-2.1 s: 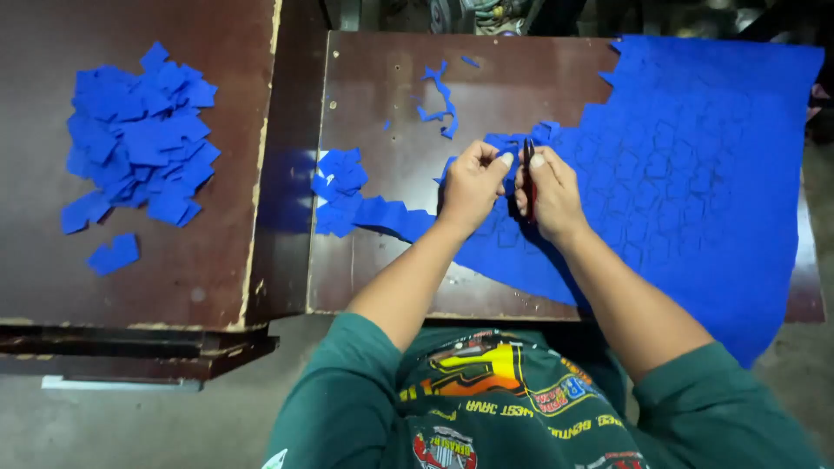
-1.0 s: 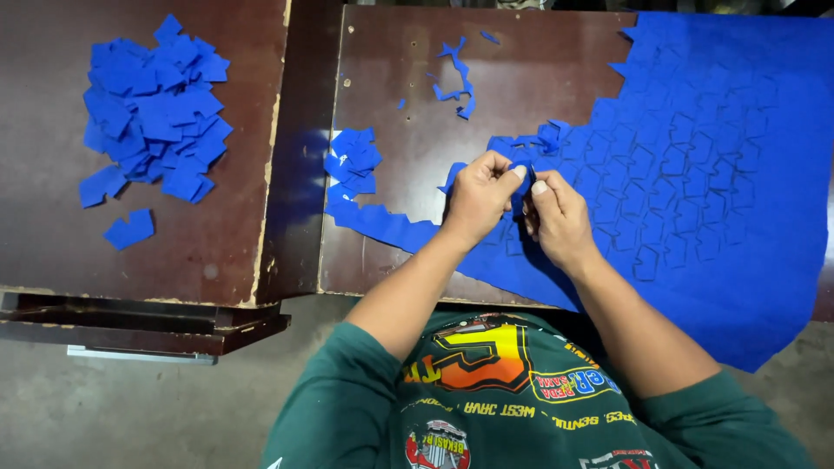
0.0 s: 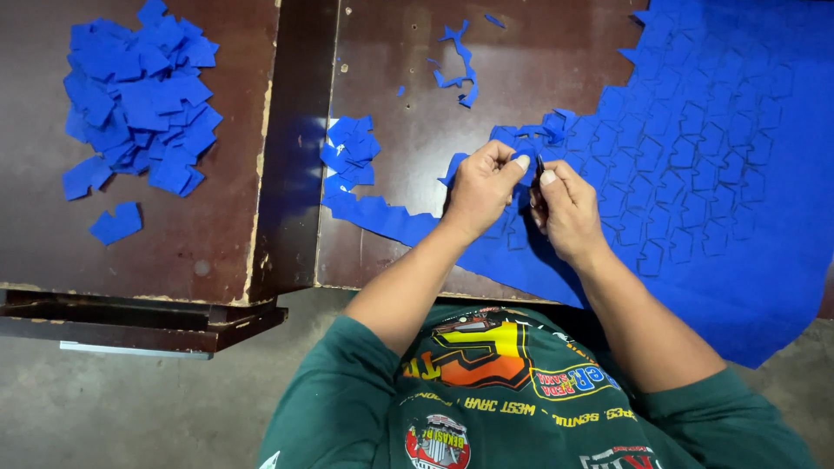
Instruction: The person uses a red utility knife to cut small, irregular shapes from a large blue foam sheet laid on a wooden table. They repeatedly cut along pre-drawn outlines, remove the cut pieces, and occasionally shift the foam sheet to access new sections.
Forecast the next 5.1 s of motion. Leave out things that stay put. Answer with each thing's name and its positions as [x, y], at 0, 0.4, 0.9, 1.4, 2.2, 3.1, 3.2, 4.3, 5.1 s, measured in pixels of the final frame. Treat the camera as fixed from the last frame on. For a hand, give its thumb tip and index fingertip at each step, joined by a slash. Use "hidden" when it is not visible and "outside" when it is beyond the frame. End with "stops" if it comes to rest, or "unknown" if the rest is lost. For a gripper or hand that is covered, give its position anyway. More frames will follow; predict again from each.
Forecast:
red-handled cutter: [537, 188] [536, 187] [536, 186] [538, 185] [573, 178] [532, 193] stops
left hand: [523, 162]/[521, 170] [524, 163]/[522, 169] [526, 165]/[524, 170] [529, 167]/[526, 174] [527, 178]/[533, 162] [513, 154]/[515, 160] [513, 152]/[515, 158] [515, 159]/[518, 164] [516, 159]/[519, 165]
right hand: [546, 173]/[530, 182] [547, 174]/[528, 179] [547, 171]/[531, 177] [548, 171]/[530, 175] [550, 176]/[561, 162] [535, 177]/[516, 183] stops

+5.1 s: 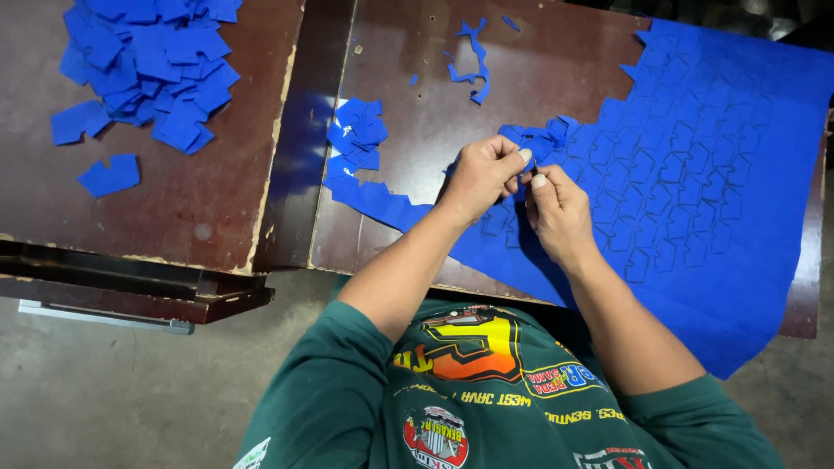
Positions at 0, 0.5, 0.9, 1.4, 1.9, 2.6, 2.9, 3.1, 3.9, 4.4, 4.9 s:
red-handled cutter: [532, 191] [562, 182] [547, 195] [540, 196] [538, 195] [537, 194] [536, 193] [535, 192] [558, 182] [555, 201] [540, 194]
left hand: [523, 158]/[525, 164] [536, 174]/[537, 174] [523, 154]/[524, 151] [525, 152]/[528, 148] [522, 150]/[518, 150] [532, 155]/[527, 158] [532, 154]/[525, 160] [532, 154]/[526, 159] [527, 166]/[528, 159] [523, 153]/[521, 146] [527, 155]/[529, 149]
right hand: [539, 176]/[523, 181] [544, 182]/[552, 173] [551, 180]/[532, 172] [547, 180]/[526, 174] [542, 178]/[519, 179] [543, 179]/[523, 181] [543, 179]/[524, 179] [543, 179]/[526, 180] [541, 186]/[544, 177] [563, 178]/[541, 169] [548, 178]/[528, 178]

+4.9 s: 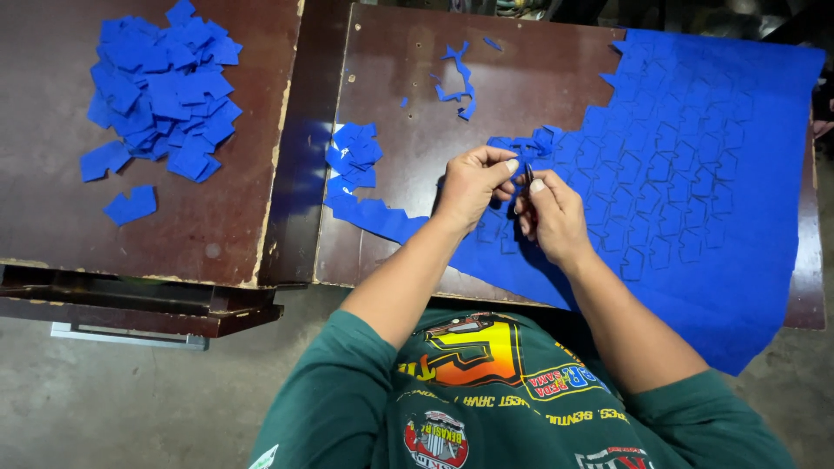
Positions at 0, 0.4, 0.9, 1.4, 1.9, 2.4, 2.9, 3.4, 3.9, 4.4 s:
red-handled cutter: [529, 199] [526, 195] [527, 194] [525, 194] [525, 193] [524, 193] [526, 195] [526, 196] [526, 195] [551, 197]
right hand: [535, 184]/[517, 185] [531, 183]/[515, 187] [534, 182]/[517, 186] [531, 182]/[515, 187] [531, 181]/[515, 186] [531, 182]/[516, 185] [533, 179]/[518, 184] [535, 177]/[520, 182] [533, 176]/[520, 181] [564, 169]/[544, 170]

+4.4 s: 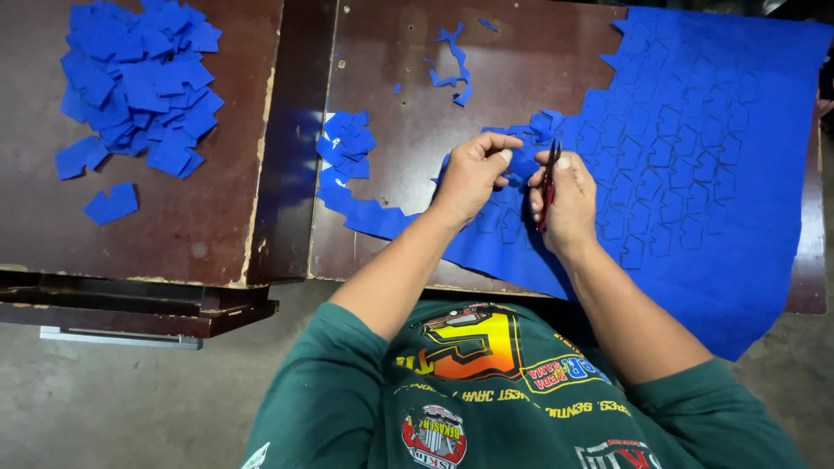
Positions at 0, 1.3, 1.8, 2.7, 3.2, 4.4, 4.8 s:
red-handled cutter: [549, 186] [529, 180] [528, 179] [531, 176] [528, 179] [602, 145] [600, 140]
left hand: [507, 155]/[518, 142] [507, 150]/[513, 145] [509, 152]/[514, 144] [510, 152]/[515, 144] [512, 157]/[515, 148] [471, 132]/[476, 124] [417, 137]/[427, 124]
right hand: [562, 157]/[541, 158] [534, 171]/[515, 175] [532, 167]/[516, 182] [537, 165]/[519, 171] [535, 169]/[518, 181] [591, 148]/[587, 140] [588, 144]/[586, 138]

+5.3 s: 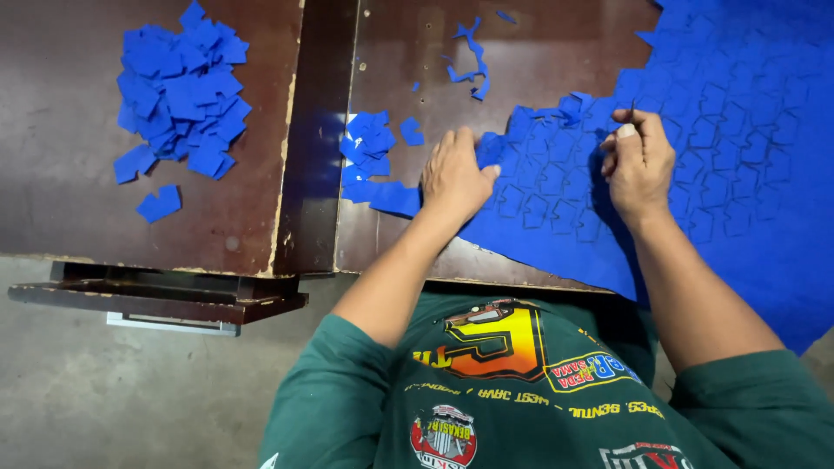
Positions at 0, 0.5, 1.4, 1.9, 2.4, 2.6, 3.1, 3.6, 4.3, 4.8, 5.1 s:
large blue foam sheet: [704, 156] [705, 155] [696, 128] [681, 102] [654, 99] [639, 89] [641, 87] [652, 88] [657, 87] [648, 88] [644, 71]
red-handled cutter: [631, 124] [626, 119] [617, 118] [603, 104] hidden hidden hidden hidden hidden hidden hidden
crumpled blue foam offcut: [564, 109] [564, 109] [545, 103] [503, 124] [471, 129] [469, 129] [456, 134] [471, 133] stops
left hand: [495, 171]/[475, 149] [487, 160]/[484, 149] [565, 166]/[565, 122] [548, 190]/[564, 146] [521, 167]/[528, 136] [537, 170]/[541, 116] [515, 161]/[527, 125] [565, 181]/[543, 162] [581, 171]/[555, 170] [571, 180]/[550, 178] [594, 171]/[576, 171]
right hand: [627, 127]/[616, 118] [623, 133]/[633, 129] [624, 121]/[623, 104] [613, 100]/[608, 89] [631, 121]/[629, 96] [624, 116]/[615, 94] [618, 118]/[611, 93] [618, 115]/[609, 94] [616, 115]/[607, 92] [646, 111]/[653, 79] [630, 84]/[631, 61]

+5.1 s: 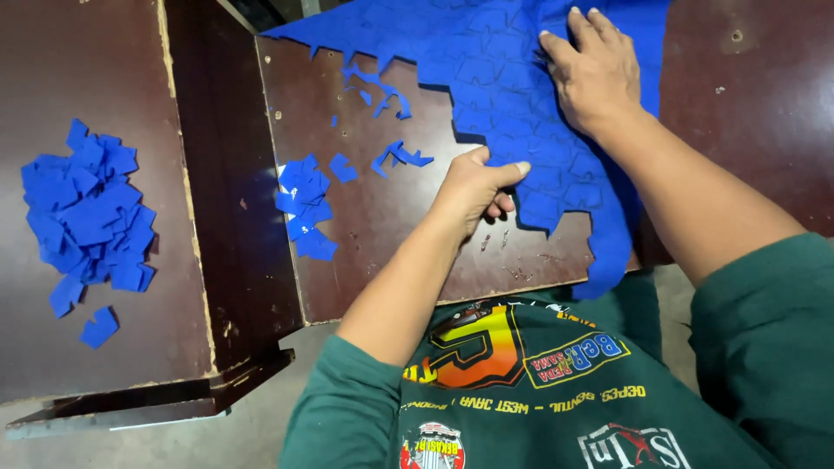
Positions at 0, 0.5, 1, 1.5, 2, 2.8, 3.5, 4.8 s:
large blue foam sheet: [545, 55] [538, 53] [543, 41] [536, 17] [529, 23] [534, 23] [530, 24] [531, 45]
red-handled cutter: hidden hidden [577, 130] [546, 198] [546, 196] [534, 198] [561, 55] hidden
left hand: [528, 167]/[513, 169] [548, 187]/[518, 198] [520, 174]/[515, 185] [508, 137]/[505, 143] [502, 128]/[501, 134] [507, 132]/[507, 141] [526, 154]/[507, 170] [550, 187]/[540, 184]
right hand: [549, 58]/[544, 33] [544, 50]/[538, 26] [586, 108]/[558, 118] [534, 164]/[519, 174] [540, 162]/[524, 169] [534, 161]/[515, 178] [554, 73]/[570, 29] [543, 58]/[540, 22]

